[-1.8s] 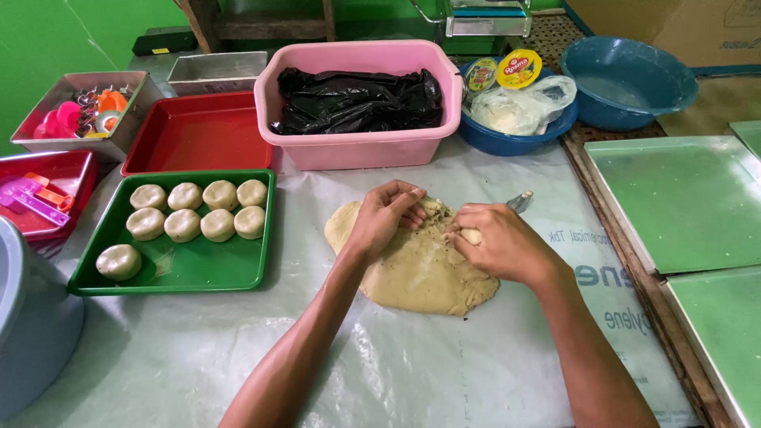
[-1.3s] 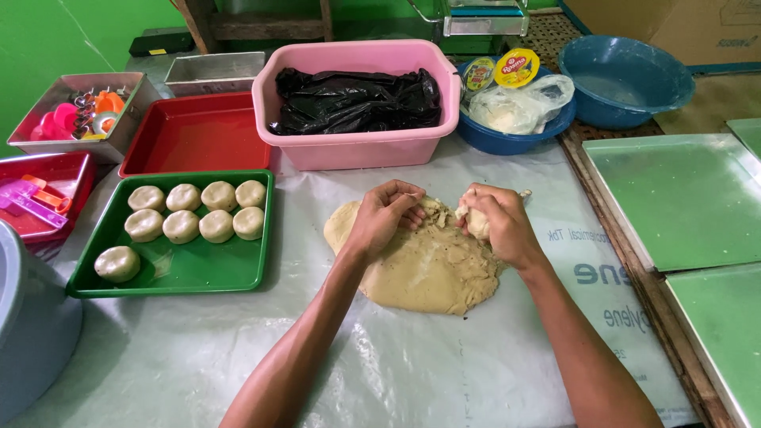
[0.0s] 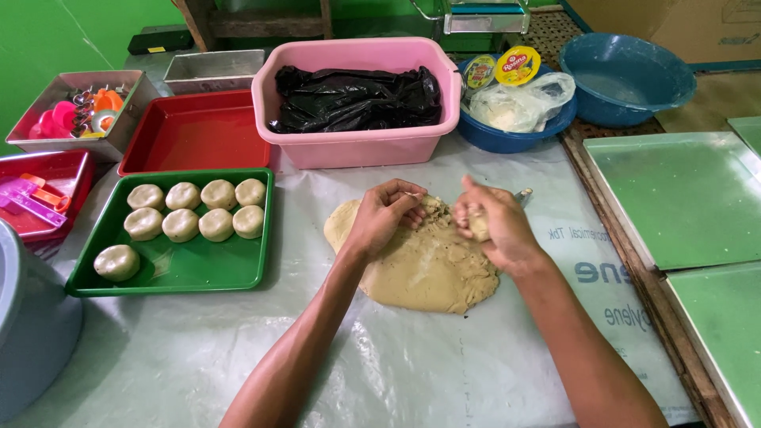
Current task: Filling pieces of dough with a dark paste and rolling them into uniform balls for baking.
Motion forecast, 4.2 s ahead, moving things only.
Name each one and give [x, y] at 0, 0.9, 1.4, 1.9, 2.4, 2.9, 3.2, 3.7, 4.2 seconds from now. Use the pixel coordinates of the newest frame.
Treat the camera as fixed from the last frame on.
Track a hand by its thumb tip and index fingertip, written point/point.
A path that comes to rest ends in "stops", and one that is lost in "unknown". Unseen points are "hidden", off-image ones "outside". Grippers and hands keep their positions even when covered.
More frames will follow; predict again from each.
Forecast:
small piece of pale dough: [479, 225] [471, 211] [484, 233] [445, 207] [461, 148] [459, 81] [422, 139] [424, 150] [439, 144]
left hand: [419, 198]/[423, 193] [420, 200]/[425, 194] [423, 201]/[426, 195] [417, 186]/[424, 185] [395, 142]/[403, 150] [326, 269]/[338, 264] [314, 320]/[322, 310] [312, 336]/[318, 328] [317, 333]/[325, 325]
right hand: [468, 179]/[464, 212] [461, 200]/[448, 179] [465, 192]/[479, 225] [451, 214]/[443, 197] [480, 136]/[468, 126] [463, 84]/[464, 66] [427, 138]/[429, 134] [424, 161]/[434, 144] [435, 133]/[447, 144]

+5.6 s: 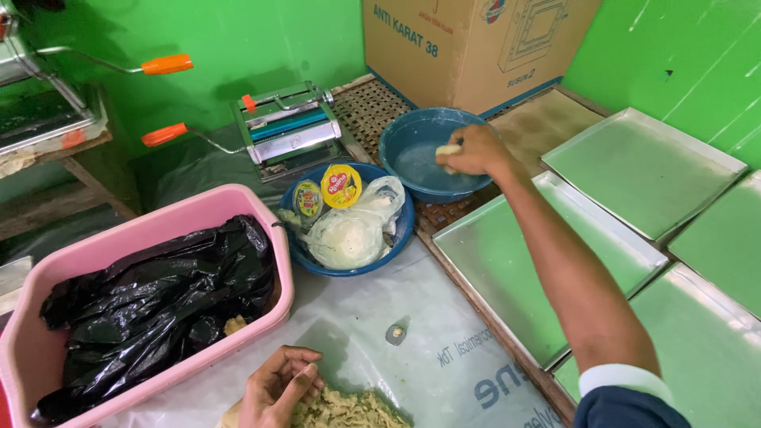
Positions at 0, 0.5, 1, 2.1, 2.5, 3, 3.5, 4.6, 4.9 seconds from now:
small piece of pale dough: [449, 156] [449, 152] [443, 150] [415, 258] [417, 265] [440, 254] [438, 273] [420, 256] [446, 263]
left hand: [310, 371]/[318, 361] [315, 372]/[322, 361] [321, 361]/[329, 355] [367, 232]/[376, 229] [383, 233]/[392, 228] [395, 241]/[402, 235] [395, 247]/[402, 235] [382, 244]/[393, 234] [382, 244]/[393, 237]
right hand: [442, 163]/[456, 156] [448, 160]/[449, 145] [448, 136]/[437, 142] [396, 258]/[389, 257] [400, 262]/[397, 221] [418, 246]/[408, 249] [455, 229]/[437, 282] [434, 234]/[407, 227] [447, 222]/[436, 253]

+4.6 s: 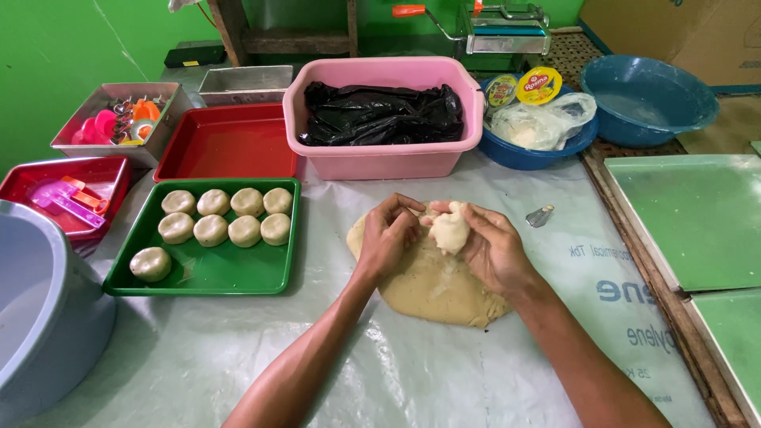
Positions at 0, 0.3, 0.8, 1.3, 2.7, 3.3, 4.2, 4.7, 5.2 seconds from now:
small piece of pale dough: [451, 231] [476, 238] [474, 241] [459, 237] [415, 218] [487, 238] [421, 223] [407, 216] [404, 229]
left hand: [412, 220]/[423, 211] [412, 220]/[423, 214] [413, 212]/[417, 221] [400, 198]/[408, 189] [402, 193]/[428, 184] [399, 184]/[434, 177] [404, 197]/[403, 166] [432, 207]/[419, 167] [411, 193]/[416, 196]
right hand: [466, 209]/[437, 204] [479, 198]/[467, 228] [468, 200]/[463, 230] [461, 189]/[452, 221] [407, 246]/[411, 210] [466, 221]/[464, 224] [437, 223]/[420, 196] [408, 236]/[433, 211] [429, 233]/[434, 213]

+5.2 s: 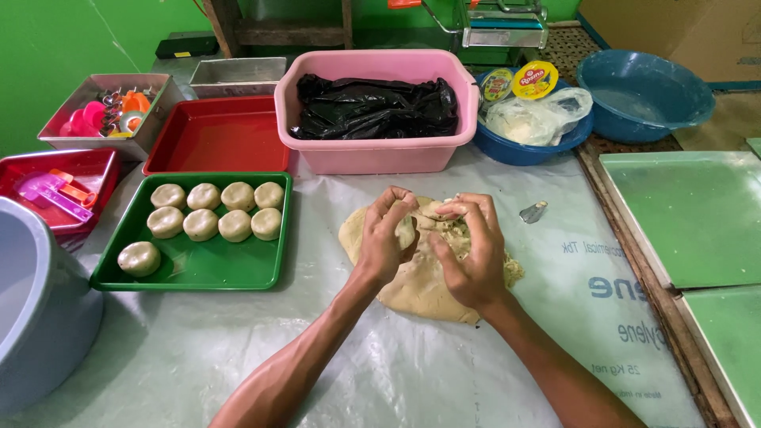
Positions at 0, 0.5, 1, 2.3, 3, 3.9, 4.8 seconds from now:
small piece of pale dough: [404, 232] [430, 236] [463, 243] [408, 225] [387, 211] [438, 238] [497, 234]
left hand: [413, 196]/[417, 199] [419, 201]/[426, 163] [417, 191]/[445, 168] [401, 195]/[403, 168] [405, 190]/[400, 175] [373, 179]/[417, 171] [393, 188]/[434, 190]
right hand: [429, 237]/[435, 216] [416, 242]/[417, 206] [439, 227]/[441, 219] [420, 247]/[410, 225] [436, 233]/[444, 245] [413, 248]/[417, 205] [475, 205]/[465, 228]

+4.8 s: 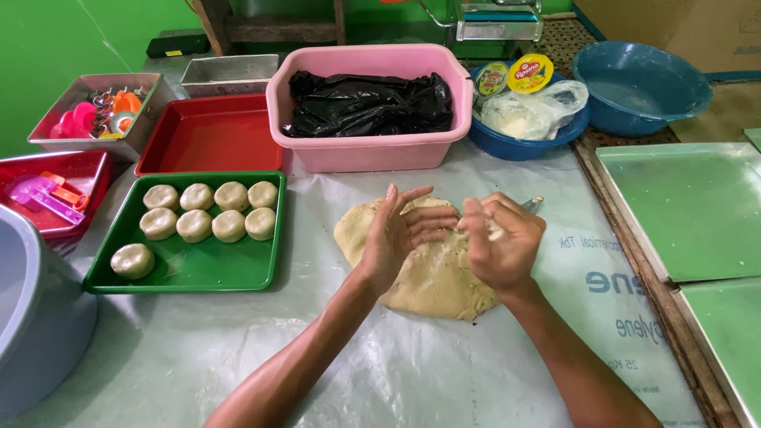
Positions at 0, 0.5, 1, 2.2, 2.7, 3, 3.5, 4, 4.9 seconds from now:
small piece of pale dough: [492, 231] [464, 229] [407, 239] [432, 237] [461, 218] [495, 222] [430, 223] [401, 246] [408, 235]
left hand: [387, 185]/[430, 187] [385, 190]/[409, 172] [423, 211]/[424, 177] [370, 176]/[409, 173] [372, 177]/[405, 177] [363, 182]/[400, 184] [329, 193]/[362, 186] [333, 191]/[367, 188] [404, 201]/[413, 177]
right hand: [470, 202]/[460, 225] [455, 193]/[448, 242] [405, 244]/[409, 204] [412, 249]/[407, 199] [444, 211]/[433, 192] [477, 189]/[476, 235] [424, 241]/[419, 228] [404, 258]/[394, 244] [401, 250]/[412, 228]

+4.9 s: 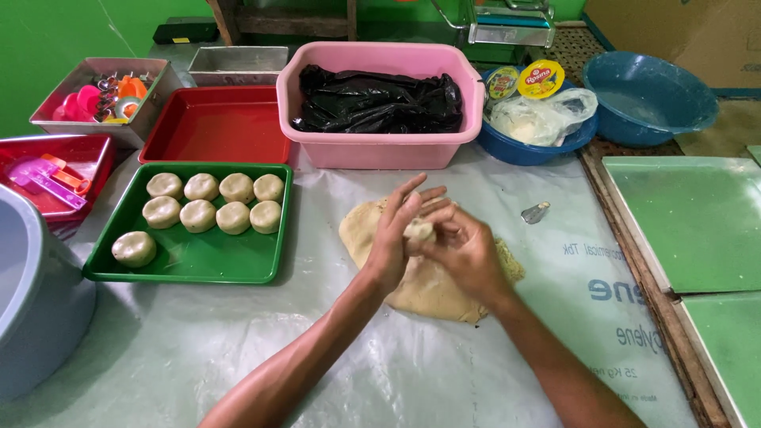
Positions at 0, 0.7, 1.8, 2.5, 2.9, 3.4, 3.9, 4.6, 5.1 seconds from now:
small piece of pale dough: [417, 232] [401, 229] [437, 205] [432, 216] [434, 215] [437, 216] [439, 218] [436, 223] [442, 229]
left hand: [416, 197]/[424, 174] [383, 183]/[411, 201] [421, 204]/[416, 168] [439, 226]/[433, 216] [442, 224]/[437, 209] [439, 218]/[421, 160] [439, 224]/[432, 168] [433, 209]/[421, 165] [441, 205]/[436, 163]
right hand: [409, 247]/[421, 225] [431, 237]/[439, 227] [430, 229]/[445, 210] [436, 235]/[454, 254] [429, 235]/[448, 255] [438, 239]/[456, 263] [440, 224]/[462, 260] [444, 225]/[456, 257] [427, 246]/[441, 263]

